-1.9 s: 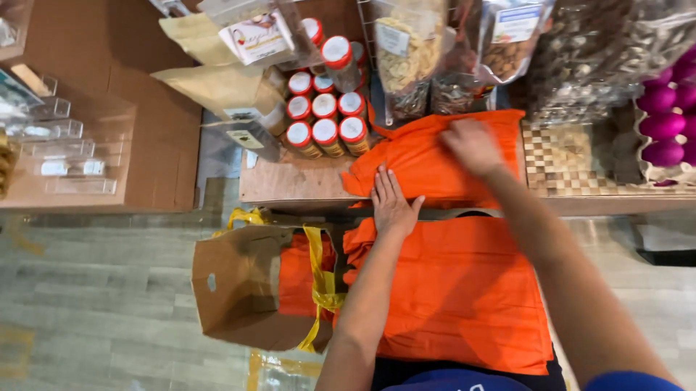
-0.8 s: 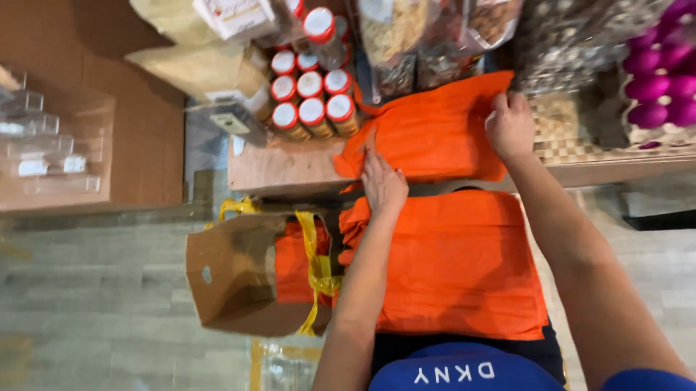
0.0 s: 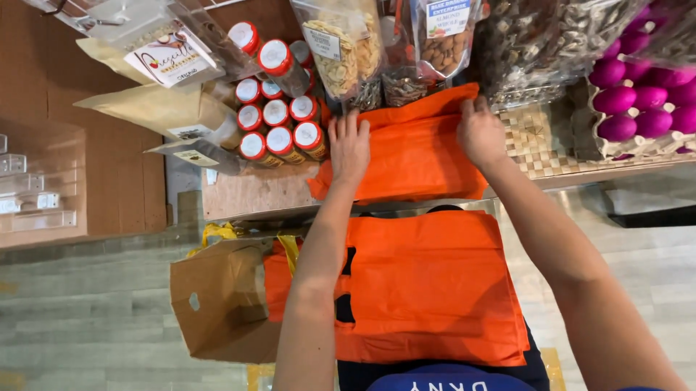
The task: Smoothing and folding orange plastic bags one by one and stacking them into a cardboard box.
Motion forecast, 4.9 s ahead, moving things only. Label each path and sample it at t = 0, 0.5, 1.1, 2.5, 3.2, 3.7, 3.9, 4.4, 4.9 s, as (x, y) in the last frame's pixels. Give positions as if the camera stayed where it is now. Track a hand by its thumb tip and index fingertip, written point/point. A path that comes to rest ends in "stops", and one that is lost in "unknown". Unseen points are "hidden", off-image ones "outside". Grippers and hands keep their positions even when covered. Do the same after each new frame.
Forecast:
orange bag with handles: (411, 152) (408, 160) (401, 207) (409, 198) stops
left hand: (368, 133)/(364, 127) (370, 134)/(366, 136) (352, 266)/(365, 247) (392, 252)/(382, 222) (383, 253)/(358, 226) (425, 245)/(427, 240) (380, 239)/(379, 236) (282, 262)/(280, 256) (415, 209)/(409, 198)
right hand: (465, 126)/(467, 113) (440, 135)/(427, 99) (473, 172)/(474, 154) (417, 157)/(427, 154) (524, 222)/(518, 210) (442, 245)/(422, 222) (432, 245)/(430, 222) (435, 242)/(433, 218) (444, 239)/(454, 223)

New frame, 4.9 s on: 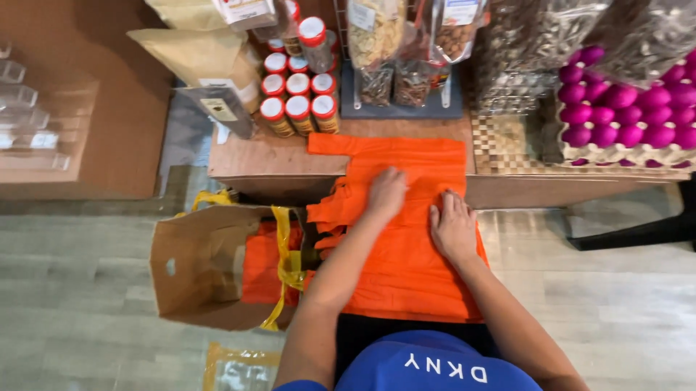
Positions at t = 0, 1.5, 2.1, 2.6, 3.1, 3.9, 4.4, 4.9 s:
orange bag with handles: (413, 179) (401, 176) (402, 120) (411, 115) (407, 119) stops
small white tissue: hidden hidden hidden hidden hidden (381, 195) (346, 196) (306, 188)
left hand: (408, 186)/(404, 175) (370, 158)/(361, 143) (375, 85)/(373, 77) (376, 77)/(371, 74) (365, 107)/(359, 92) (380, 194)/(390, 187) (392, 236)/(379, 216) (360, 220)/(344, 200)
right hand: (432, 207)/(442, 196) (442, 186)/(447, 176) (461, 117)/(461, 105) (443, 120)/(459, 107) (452, 128)/(464, 114) (381, 211)/(380, 199) (354, 199)/(351, 194) (311, 191)/(308, 185)

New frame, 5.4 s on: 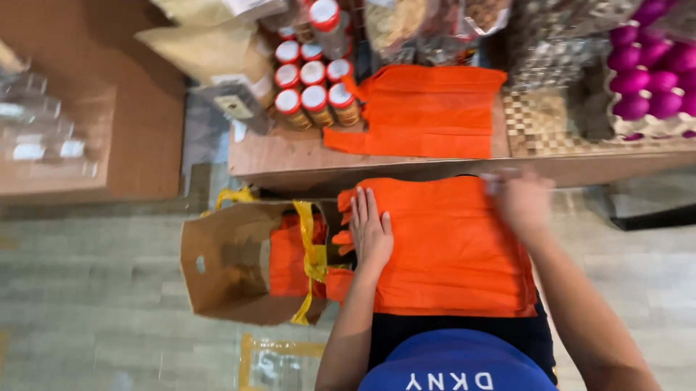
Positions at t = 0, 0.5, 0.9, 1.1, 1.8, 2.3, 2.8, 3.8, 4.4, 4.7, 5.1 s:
small white tissue: (495, 182) (379, 213) (507, 202) (403, 210) (558, 229) (475, 239) (498, 268) (323, 273) (345, 276) (357, 278) (355, 273)
left hand: (386, 216)/(369, 191) (377, 226)/(363, 205) (349, 231)/(355, 208) (324, 249)/(337, 220) (392, 253)/(377, 227) (469, 250)/(472, 244) (495, 278)/(498, 276) (326, 273)/(326, 265) (358, 249)/(351, 231) (348, 264)/(347, 259) (346, 277)/(345, 273)
right hand: (500, 189)/(498, 182) (382, 231)/(375, 218) (517, 218)/(523, 209) (424, 224)/(417, 218) (556, 246)/(560, 238) (502, 223)/(489, 211) (473, 200)/(462, 200) (471, 225)/(466, 219) stops

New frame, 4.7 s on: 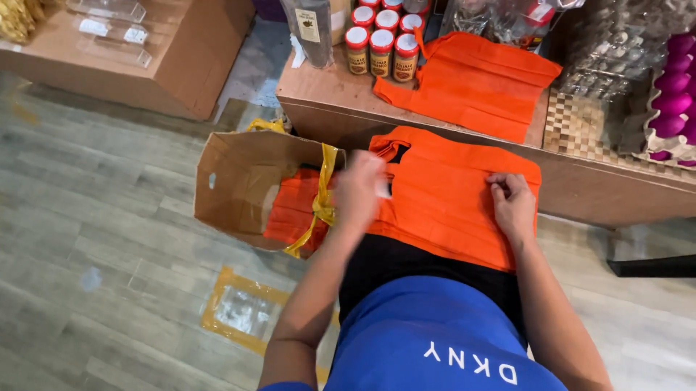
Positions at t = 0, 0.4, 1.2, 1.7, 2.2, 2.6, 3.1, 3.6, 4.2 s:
small white tissue: (383, 188) (373, 201) (406, 195) (574, 247) (440, 202) (593, 241) (577, 285) (550, 285) (538, 286)
left hand: (379, 172)/(379, 167) (364, 202)/(364, 199) (400, 206)/(402, 180) (419, 231)/(405, 190) (435, 235)/(426, 189) (439, 240)/(430, 190) (499, 262)/(513, 245) (505, 255)/(509, 244) (504, 253)/(504, 248)
right hand: (494, 185)/(489, 179) (493, 185)/(489, 180) (406, 212)/(401, 202) (602, 250)/(594, 241) (458, 207)/(450, 196) (614, 254)/(605, 247) (582, 270)/(571, 260) (529, 263)/(536, 249) (523, 263)/(524, 250)

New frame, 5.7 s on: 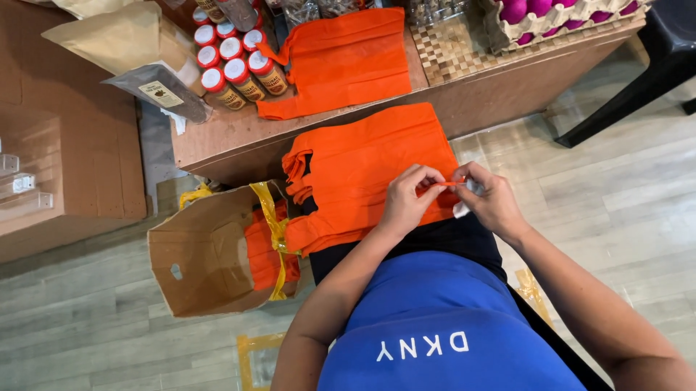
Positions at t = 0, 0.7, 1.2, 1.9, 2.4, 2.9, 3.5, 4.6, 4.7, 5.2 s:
orange bag with handles: (372, 172) (372, 172) (372, 172) (358, 145) (348, 67) (351, 68) (353, 74) (346, 42) (340, 43) (329, 36)
small white tissue: (462, 206) (459, 205) (454, 209) (433, 140) (407, 45) (398, 41) (392, 44) (394, 12) (381, 3) outside
left hand: (445, 187)/(443, 181) (440, 187)/(436, 182) (433, 177)/(434, 173) (282, 183)/(289, 168) (276, 56)/(275, 52) (283, 48)/(289, 45) (301, 53)/(299, 38) (261, 124)/(243, 73) (272, 122)/(248, 80) (276, 103)/(266, 96)
right hand: (449, 192)/(448, 181) (449, 186)/(446, 177) (445, 190)/(443, 161) (432, 113)/(442, 116) (403, 22)/(408, 14) (405, 16)/outside (390, 47)/outside outside outside outside

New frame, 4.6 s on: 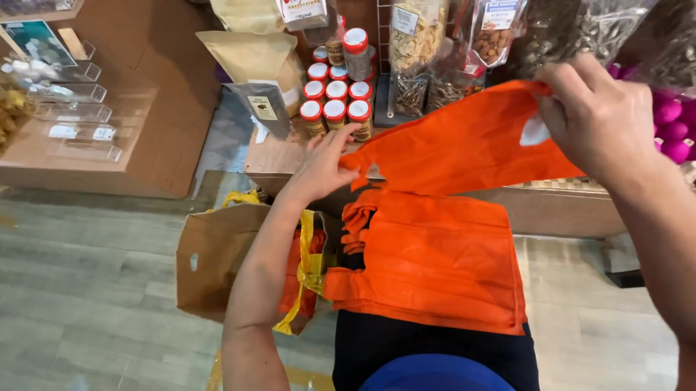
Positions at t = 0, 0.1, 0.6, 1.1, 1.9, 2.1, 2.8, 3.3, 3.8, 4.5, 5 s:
orange bag with handles: (478, 141) (477, 144) (476, 141) (475, 142) (481, 133) (471, 117) (448, 147) (457, 142) stops
small white tissue: (534, 131) (530, 123) (524, 110) (517, 111) (590, 99) (600, 109) (492, 136) (402, 147) (472, 140) (412, 142) (415, 139)
left hand: (358, 175)/(362, 127) (372, 179)/(366, 137) (384, 166)/(380, 157) (398, 191)/(398, 183) (365, 152)/(357, 161) (344, 137)/(339, 134) (421, 157)/(427, 147) (413, 175)/(403, 150) stops
right hand: (551, 86)/(548, 77) (544, 73)/(537, 68) (548, 53)/(519, 54) (534, 50)/(506, 53) (633, 61)/(603, 39) (615, 59)/(608, 65) (494, 122)/(496, 113) (415, 144)/(416, 146) (475, 144)/(478, 144) (416, 140)/(413, 132) (417, 154)/(415, 137)

